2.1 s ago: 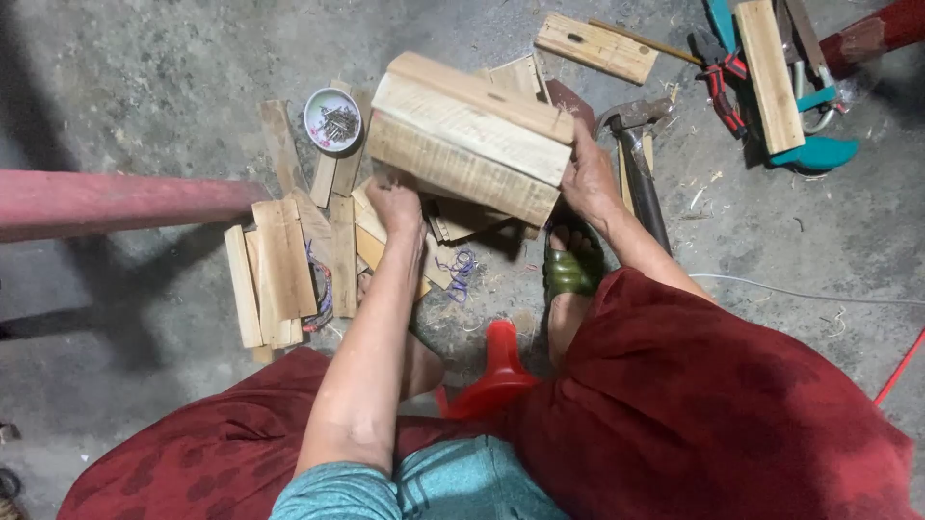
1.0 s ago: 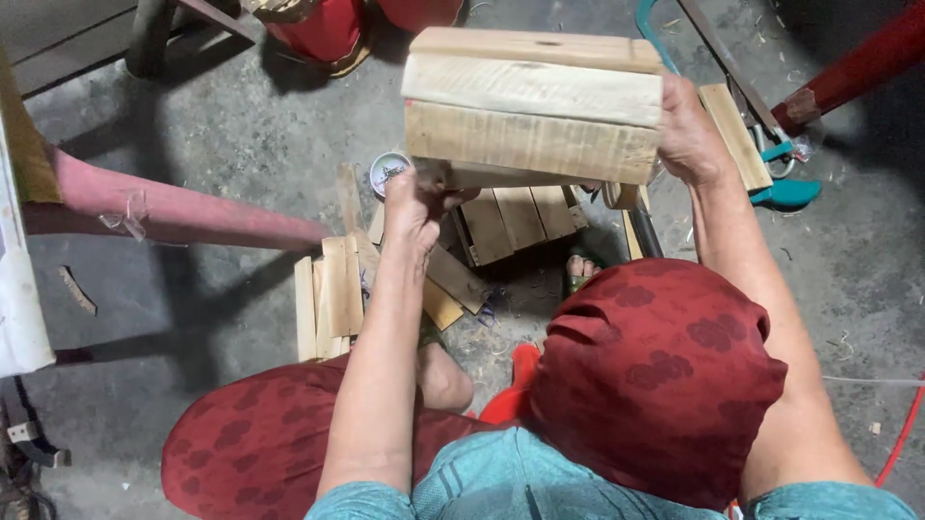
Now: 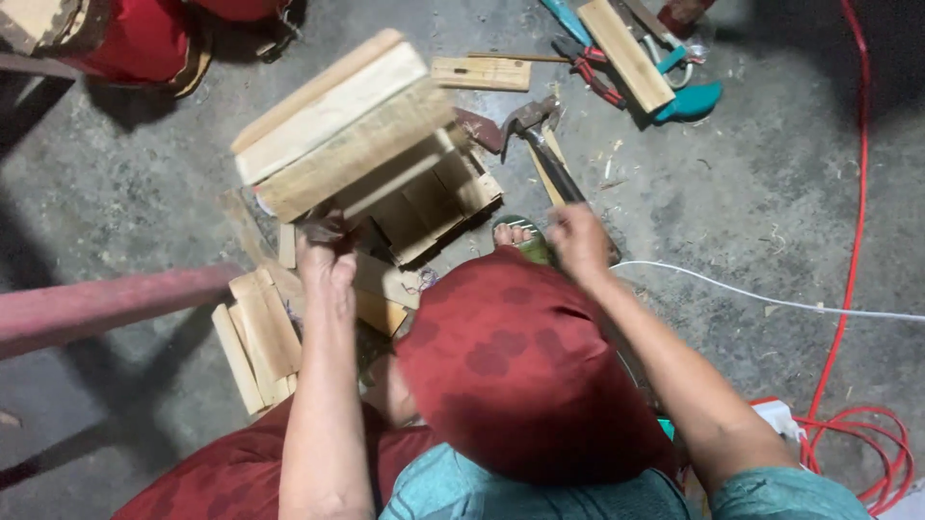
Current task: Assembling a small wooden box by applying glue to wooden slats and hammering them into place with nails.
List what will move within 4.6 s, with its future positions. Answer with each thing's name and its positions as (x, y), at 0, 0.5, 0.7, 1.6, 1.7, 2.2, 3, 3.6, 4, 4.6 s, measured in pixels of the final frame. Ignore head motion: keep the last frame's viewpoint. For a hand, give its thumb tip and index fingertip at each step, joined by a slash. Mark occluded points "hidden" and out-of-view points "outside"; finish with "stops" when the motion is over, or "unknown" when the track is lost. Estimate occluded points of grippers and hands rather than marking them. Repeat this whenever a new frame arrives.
curved wooden slat assembly with hoops: (351, 137) (400, 153) (396, 156) (399, 159) (398, 156) (408, 141) (410, 150) (400, 150) (405, 154) (409, 162)
claw hammer: (549, 156) (550, 153) (531, 149) (523, 157) stops
loose pale wooden slat: (626, 55) (626, 55) (626, 55) (617, 54) (617, 52) (236, 230) (321, 267) stops
left hand: (330, 212)/(322, 202) (352, 221)/(350, 217) (357, 219)/(345, 210) (363, 225)/(361, 217) (366, 218)/(360, 210) (350, 209)/(359, 222) (366, 215)/(360, 209) (354, 214)/(357, 210) (354, 215)/(359, 215) (347, 207)/(359, 201)
right hand: (549, 231)/(552, 218) (590, 209)/(602, 192) (562, 178)/(569, 158) (608, 110)/(628, 74) (637, 91)/(636, 76) (286, 196)/(276, 199) (491, 45)/(483, 64) (464, 151)/(466, 143) (461, 148)/(462, 142) (475, 170)/(477, 154)

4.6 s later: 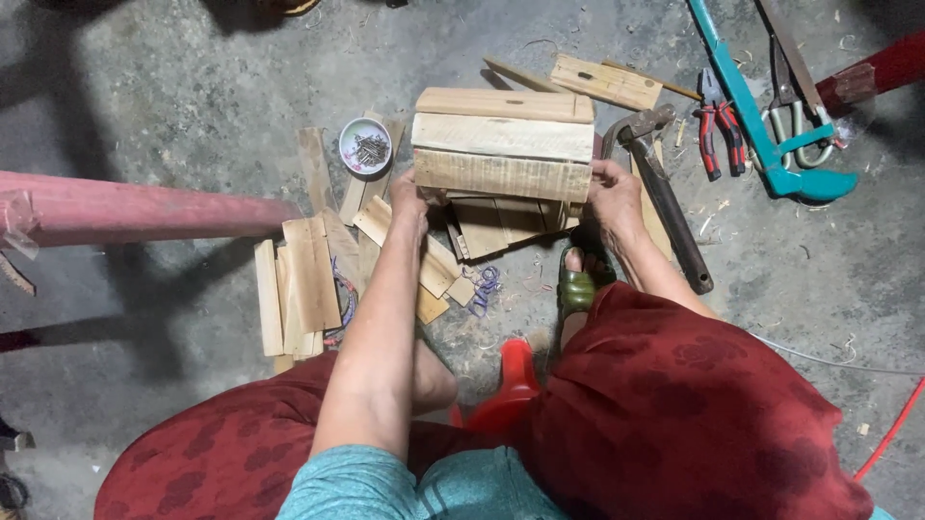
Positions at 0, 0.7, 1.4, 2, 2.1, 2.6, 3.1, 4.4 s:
curved wooden slat assembly with hoops: (503, 146) (481, 188) (480, 236) (483, 237) (485, 235) (484, 235) (488, 204) (507, 179)
left hand: (418, 169)/(430, 167) (394, 168)/(410, 173) (418, 192)/(419, 173) (430, 189)/(427, 167) (430, 185)/(426, 166) (424, 189)/(425, 175) (421, 224)/(427, 206) (419, 186)/(424, 190)
right hand: (576, 180)/(584, 164) (564, 206)/(579, 182) (572, 170)/(584, 156) (541, 213)/(524, 183) (541, 207)/(525, 183) (539, 203)/(523, 185) (571, 181)/(551, 166) (570, 212)/(569, 196)

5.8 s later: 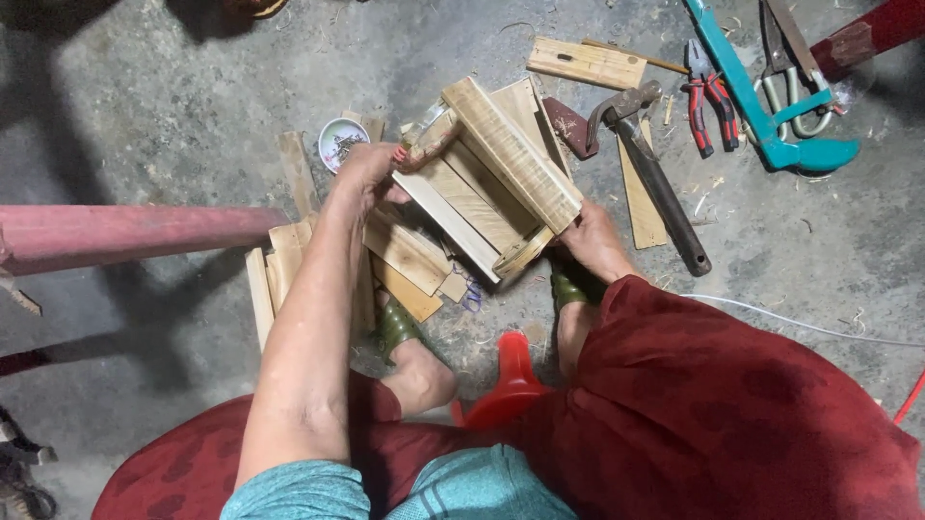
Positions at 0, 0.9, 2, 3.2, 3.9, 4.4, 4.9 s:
curved wooden slat assembly with hoops: (488, 179) (481, 174) (472, 185) (469, 192) (466, 196) (471, 199) (495, 173)
left hand: (410, 150)/(411, 156) (455, 212)/(439, 181) (437, 150)/(462, 146) (439, 165)/(455, 147) (393, 136)/(414, 142) (419, 208)/(412, 160) (447, 154)/(433, 138)
right hand: (553, 225)/(552, 211) (530, 249)/(529, 234) (532, 142)/(514, 126) (540, 159)/(530, 151) (535, 152)/(534, 153) (528, 154)/(531, 151) (559, 152)/(560, 149)

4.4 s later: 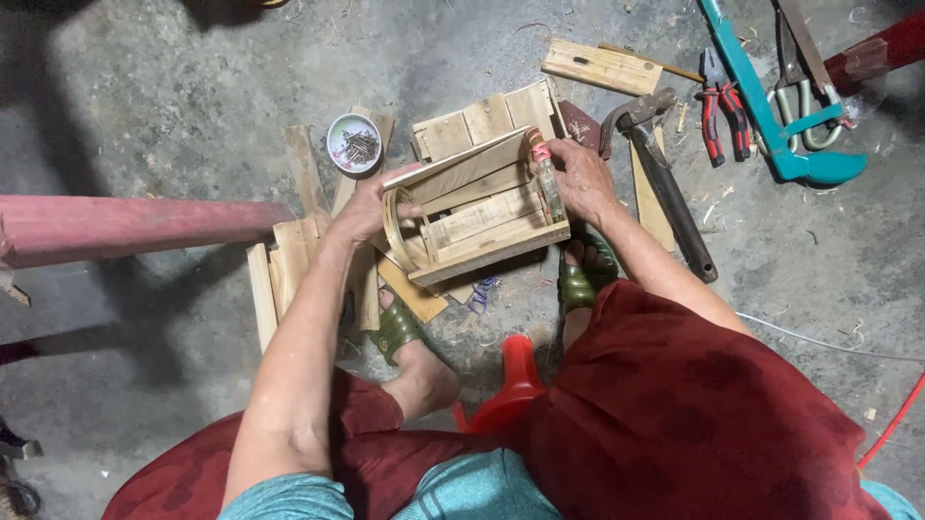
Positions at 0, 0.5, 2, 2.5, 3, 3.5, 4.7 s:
curved wooden slat assembly with hoops: (476, 205) (500, 180) (496, 185) (494, 175) (489, 176) (495, 178) (501, 173)
claw hammer: (662, 183) (662, 183) (662, 183) (662, 183) (651, 138) (654, 147) (617, 183)
left hand: (422, 213)/(416, 163) (452, 159)/(438, 143) (453, 171)/(432, 160) (448, 169)/(430, 161) (447, 171)/(431, 164) (451, 165)/(434, 157) (457, 154)/(442, 144)
right hand: (535, 162)/(537, 158) (565, 160)/(566, 157) (553, 176)/(560, 161) (556, 161)/(564, 156) (643, 152)/(671, 125) (648, 166)/(664, 154) (615, 193)/(614, 204)

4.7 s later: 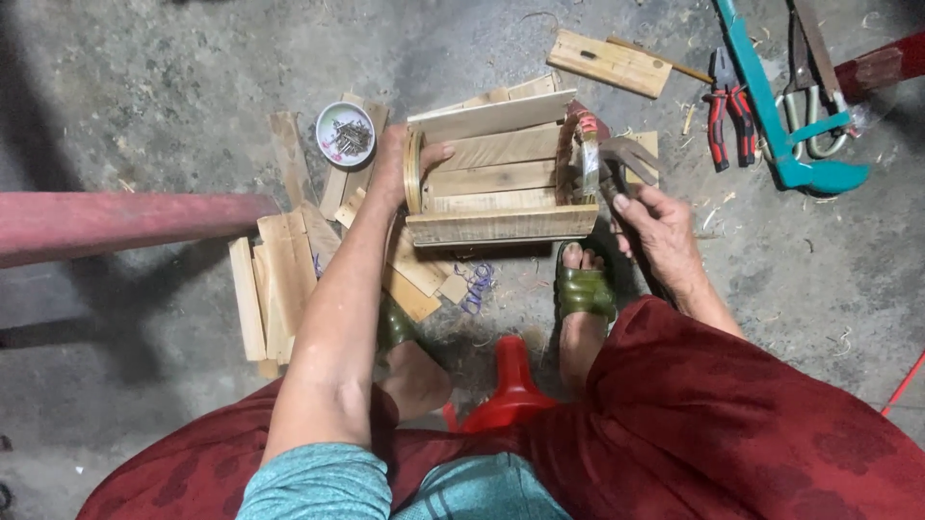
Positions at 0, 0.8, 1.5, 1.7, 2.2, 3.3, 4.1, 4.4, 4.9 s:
curved wooden slat assembly with hoops: (502, 172) (498, 176) (500, 182) (500, 182) (503, 185) (492, 186) (473, 192) (479, 203) (482, 194)
claw hammer: (623, 188) (623, 196) (603, 190) (607, 193) (628, 178) (665, 166) (666, 185) stops
left hand: (456, 151)/(441, 140) (455, 155)/(437, 141) (459, 161)/(438, 158) (461, 156)/(437, 152) (460, 159)/(440, 153) (440, 170)/(426, 164) (427, 185)/(410, 169) (429, 188)/(422, 175) (433, 172)/(431, 156)
right hand: (620, 198)/(618, 209) (626, 198)/(615, 215) (592, 196)/(610, 218) (588, 211)/(604, 214) (613, 200)/(618, 206) (631, 189)/(659, 171) (566, 172)/(566, 160) (546, 182)/(539, 173) (555, 184)/(558, 185)

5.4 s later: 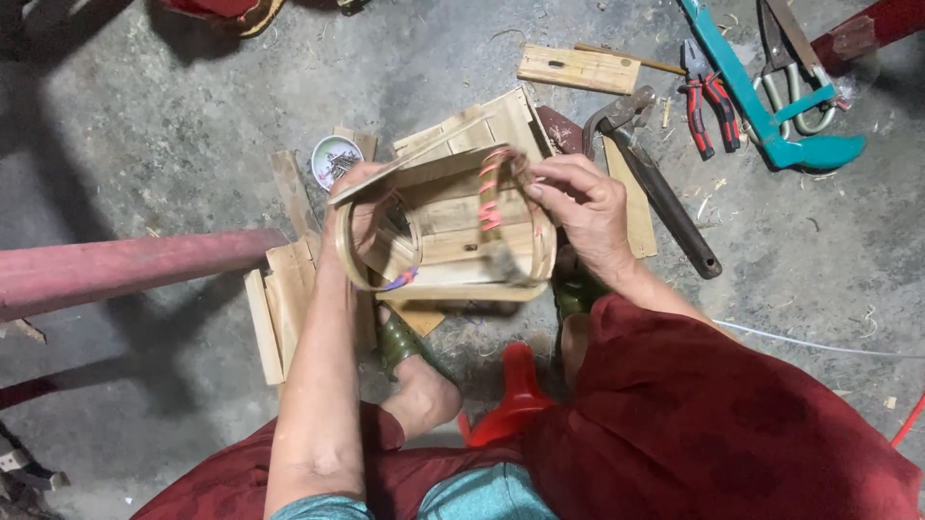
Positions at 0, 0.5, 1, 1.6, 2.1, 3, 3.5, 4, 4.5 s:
curved wooden slat assembly with hoops: (444, 220) (445, 223) (452, 222) (454, 234) (457, 237) (466, 227) (471, 224) (476, 231) (489, 239)
left hand: (400, 179)/(393, 172) (400, 182)/(392, 178) (407, 182)/(393, 176) (414, 199)/(411, 181) (418, 198)/(411, 185) (423, 191)/(416, 184) (422, 189)/(413, 189) stops
right hand: (526, 191)/(533, 170) (523, 193)/(527, 181) (528, 188)/(532, 176) (528, 201)/(531, 178) (539, 196)/(533, 185) (547, 179)/(544, 164) (554, 166)/(560, 154) (560, 169)/(546, 157) (586, 160)/(566, 161)

